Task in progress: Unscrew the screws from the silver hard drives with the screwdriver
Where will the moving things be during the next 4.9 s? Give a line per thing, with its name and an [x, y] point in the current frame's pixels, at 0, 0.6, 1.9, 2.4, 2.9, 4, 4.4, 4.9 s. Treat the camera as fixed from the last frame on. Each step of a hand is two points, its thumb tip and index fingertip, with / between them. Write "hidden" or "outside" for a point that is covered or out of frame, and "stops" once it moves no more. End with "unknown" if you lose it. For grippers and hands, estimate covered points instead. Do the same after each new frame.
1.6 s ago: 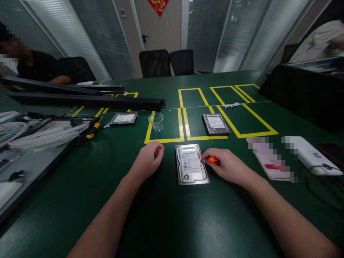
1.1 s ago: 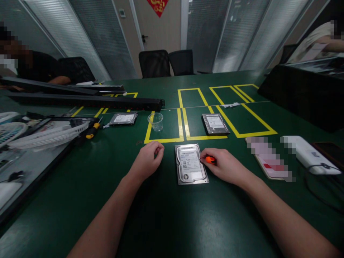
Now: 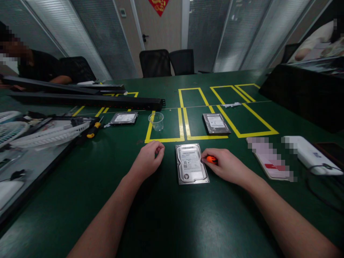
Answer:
orange and black screwdriver: [210, 158] [235, 132] [218, 142] stops
left hand: [163, 149]/[164, 153] [168, 153]/[170, 154] [171, 163]/[175, 153] stops
right hand: [204, 161]/[200, 162] [249, 122]/[233, 127] [217, 139]/[216, 136] [225, 135]/[212, 134] [225, 136]/[212, 134] [222, 136]/[219, 135] stops

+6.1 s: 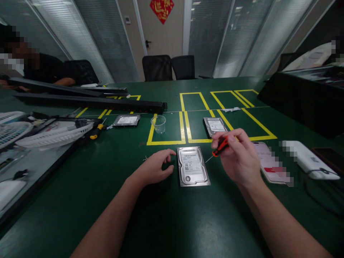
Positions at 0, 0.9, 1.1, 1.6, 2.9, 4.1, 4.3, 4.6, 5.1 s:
left hand: [172, 167]/[177, 156] [141, 149]/[142, 149] [139, 151]/[138, 154] [137, 146]/[136, 148] [182, 177]/[186, 160] stops
right hand: [228, 136]/[226, 140] [228, 137]/[227, 138] [231, 135]/[227, 135] [229, 138]/[227, 137] [228, 139]/[225, 140] [234, 138]/[225, 138] [229, 140]/[226, 142] [236, 137]/[225, 138] [238, 137]/[225, 140]

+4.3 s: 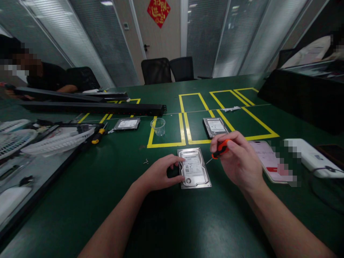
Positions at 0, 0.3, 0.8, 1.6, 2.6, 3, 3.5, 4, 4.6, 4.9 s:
orange and black screwdriver: [219, 150] [222, 149] [224, 148] [222, 150] [224, 149] [224, 149] [224, 150] [224, 148] [234, 147] [234, 147]
left hand: [183, 179]/[186, 162] [183, 179]/[187, 162] [183, 180]/[187, 162] [183, 179]/[186, 162] [183, 179]/[186, 162] [183, 179]/[186, 162] [183, 179]/[187, 162] [183, 180]/[186, 162] [147, 152]/[147, 153] [143, 158]/[147, 157]
right hand: [228, 141]/[224, 143] [235, 138]/[223, 139] [236, 137]/[223, 141] [226, 142]/[227, 142] [235, 139]/[227, 142] [228, 141]/[227, 141] [231, 142]/[224, 142] [231, 140]/[226, 145] [246, 135]/[239, 141] [243, 135]/[237, 143]

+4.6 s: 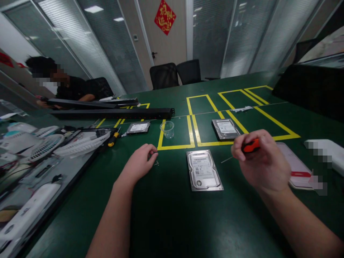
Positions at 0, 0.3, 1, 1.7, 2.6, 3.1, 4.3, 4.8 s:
left hand: [157, 154]/[158, 155] [153, 159]/[157, 159] [156, 158]/[157, 161] [157, 158]/[158, 158] [156, 157]/[157, 159] [155, 157]/[157, 160] [191, 192]/[194, 193] [191, 192]/[193, 191]
right hand: [259, 136]/[251, 142] [256, 137]/[249, 144] [252, 137]/[247, 145] stops

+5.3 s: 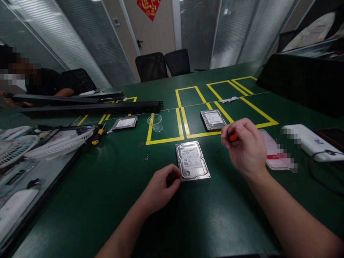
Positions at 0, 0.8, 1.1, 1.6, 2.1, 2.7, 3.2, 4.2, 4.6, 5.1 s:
orange and black screwdriver: [232, 138] [223, 145] [199, 157] [188, 165] [186, 166] [183, 165] [183, 164] [183, 168] stops
right hand: [235, 124]/[233, 134] [235, 128]/[227, 141] [205, 142]/[200, 154] [192, 153]/[187, 164] [190, 154]/[184, 165] [184, 163]/[180, 161] [184, 165]/[184, 159] [181, 169]/[182, 163] [187, 162]/[180, 164] [186, 163]/[180, 164]

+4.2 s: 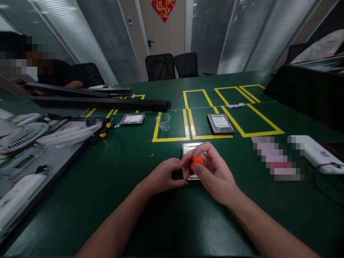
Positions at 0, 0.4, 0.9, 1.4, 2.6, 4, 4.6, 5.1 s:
right hand: [194, 166]/[195, 160] [199, 160]/[193, 161] [198, 161]/[193, 161] [196, 165]/[190, 163] [199, 164]/[194, 164] [197, 168]/[195, 166] [196, 171]/[194, 163] [194, 172]/[194, 163]

